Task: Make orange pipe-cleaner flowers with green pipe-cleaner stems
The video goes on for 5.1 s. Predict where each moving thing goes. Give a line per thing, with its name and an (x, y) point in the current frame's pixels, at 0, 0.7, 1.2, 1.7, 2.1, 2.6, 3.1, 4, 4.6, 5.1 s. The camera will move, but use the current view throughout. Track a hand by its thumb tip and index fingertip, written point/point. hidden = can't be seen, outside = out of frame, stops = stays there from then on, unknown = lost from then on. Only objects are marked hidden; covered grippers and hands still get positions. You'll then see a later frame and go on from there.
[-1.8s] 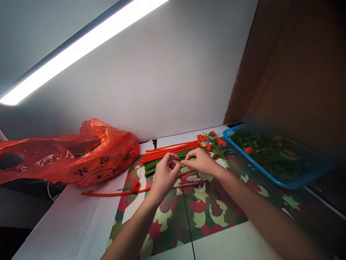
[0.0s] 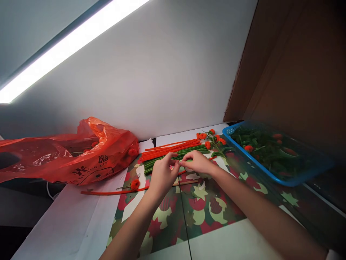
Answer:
thin dark green floral wire: (184, 215) (196, 208) (198, 207) (130, 204) (128, 196) (123, 207) stops
roll of green floral tape: hidden hidden hidden (216, 141) (216, 139) (250, 119) (255, 118) (252, 120) (274, 117) (275, 118)
orange flower sprig with green leaves: (214, 145) (214, 145) (214, 145) (214, 145) (214, 145) (214, 145) (231, 138) (243, 123) (259, 112) (252, 133)
left hand: (179, 163)/(180, 158) (191, 172)/(188, 177) (200, 175)/(198, 185) (145, 150)/(143, 138) (147, 153)/(150, 144) (202, 133)/(199, 130) (205, 123)/(204, 123) (215, 109)/(212, 108) (243, 104)/(248, 93) (238, 102)/(237, 97)
right hand: (177, 163)/(183, 168) (188, 149)/(190, 154) (197, 137)/(198, 142) (205, 130)/(208, 136) (206, 130)/(209, 134) (250, 106)/(247, 110) (257, 103)/(252, 109) (253, 107)/(250, 112) (280, 104)/(277, 110) (280, 106)/(279, 112)

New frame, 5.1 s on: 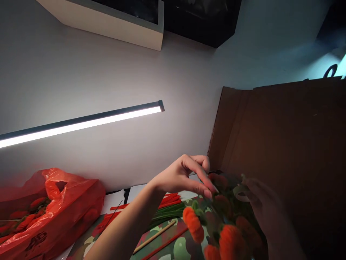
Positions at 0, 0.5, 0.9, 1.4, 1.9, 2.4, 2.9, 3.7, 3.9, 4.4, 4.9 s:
roll of green floral tape: (243, 193) (236, 195) (206, 213) (207, 241) outside outside stops
orange flower sprig with green leaves: (222, 231) (197, 208) (188, 199) (196, 205) (196, 205) (196, 205) (198, 204) (202, 176) (221, 173) (217, 164) (220, 169)
right hand: (243, 183)/(245, 187) (233, 181)/(230, 188) (197, 200)/(191, 201) outside outside outside outside outside outside outside outside

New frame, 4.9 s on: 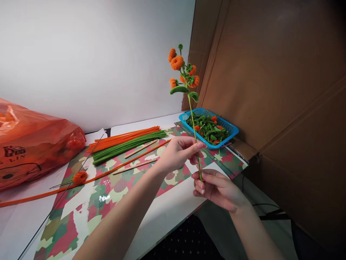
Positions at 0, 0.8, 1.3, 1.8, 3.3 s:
orange flower sprig with green leaves: (188, 91) (188, 86) (195, 83) (190, 89) (182, 113)
left hand: (204, 144)/(202, 156) (203, 145)/(203, 153) (204, 148)/(202, 158) (208, 150)/(209, 158) (194, 134)/(199, 132)
right hand: (200, 172)/(193, 176) (199, 174)/(201, 182) (191, 174)/(200, 179) (211, 189)/(209, 201) (190, 169)/(201, 182)

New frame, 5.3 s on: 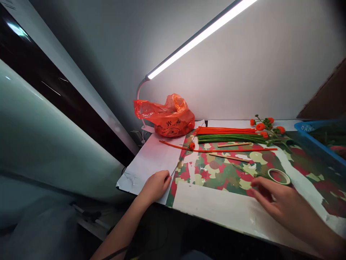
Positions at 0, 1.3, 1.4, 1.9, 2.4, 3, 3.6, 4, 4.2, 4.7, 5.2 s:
thin dark green floral wire: (180, 160) (180, 160) (180, 160) (180, 160) (180, 160) (180, 160) (180, 160) (180, 160) (180, 160) (180, 145) (180, 142)
left hand: (172, 178)/(166, 183) (172, 177)/(169, 182) (166, 174)/(163, 179) (219, 165)/(222, 165) (227, 170)/(232, 164) (228, 169)/(230, 171) (212, 160)/(218, 162) (206, 147)/(210, 141) (207, 147)/(208, 143) (207, 130)/(208, 129) (206, 128)/(207, 128)
right hand: (253, 193)/(254, 192) (252, 164)/(260, 181) (252, 157)/(262, 172) (240, 159)/(242, 160) (245, 159)/(243, 163) (255, 172)/(256, 175) (252, 161)/(249, 161) (244, 166)/(241, 169) (242, 167)/(239, 170) (243, 167)/(240, 169) (245, 164)/(242, 167)

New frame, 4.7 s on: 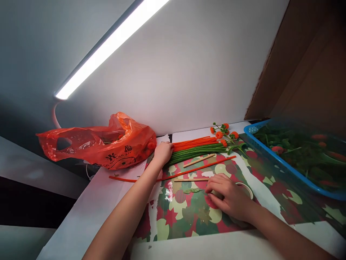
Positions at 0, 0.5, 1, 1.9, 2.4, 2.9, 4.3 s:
thin dark green floral wire: (142, 176) (140, 172) (135, 174) (122, 177) stops
long orange pipe cleaner: (173, 176) (173, 176) (174, 172) (170, 146) (246, 227) (257, 218) (259, 228)
wooden stick: (199, 160) (199, 160) (199, 160) (199, 160) (199, 160) (201, 157) (241, 232)
left hand: (173, 148)/(173, 146) (170, 147)/(172, 145) (167, 171)/(167, 175) (160, 158)/(160, 160) (207, 202)/(209, 199) (193, 160)/(192, 164) (205, 209)/(201, 205)
right hand: (212, 192)/(210, 197) (214, 189)/(211, 194) (214, 188)/(211, 193) (216, 188)/(208, 170) (252, 145)/(239, 153) (236, 154)/(233, 160) (210, 193)/(212, 202)

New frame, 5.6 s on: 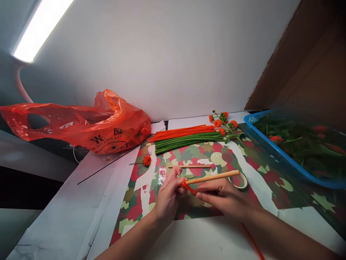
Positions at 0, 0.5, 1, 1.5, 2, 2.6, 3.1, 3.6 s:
long orange pipe cleaner: (244, 228) (249, 230) (248, 231) (243, 205) (199, 188) (187, 193) (193, 195) (192, 184)
wooden stick: (212, 177) (218, 210) (204, 188) (212, 199) (196, 188) (218, 211) (197, 199) (206, 181)
left hand: (185, 177)/(180, 176) (189, 191)/(188, 196) (191, 185)/(194, 187) (185, 183)/(190, 190) (187, 179)/(192, 187) (187, 187)/(183, 183) (188, 185)/(186, 189) (182, 173)/(182, 176)
right hand: (196, 194)/(195, 206) (199, 189)/(199, 195) (202, 187)/(200, 193) (229, 147)/(231, 159) (201, 191)/(213, 209) (198, 197)/(212, 206) (200, 194)/(215, 206) (197, 191)/(208, 209)

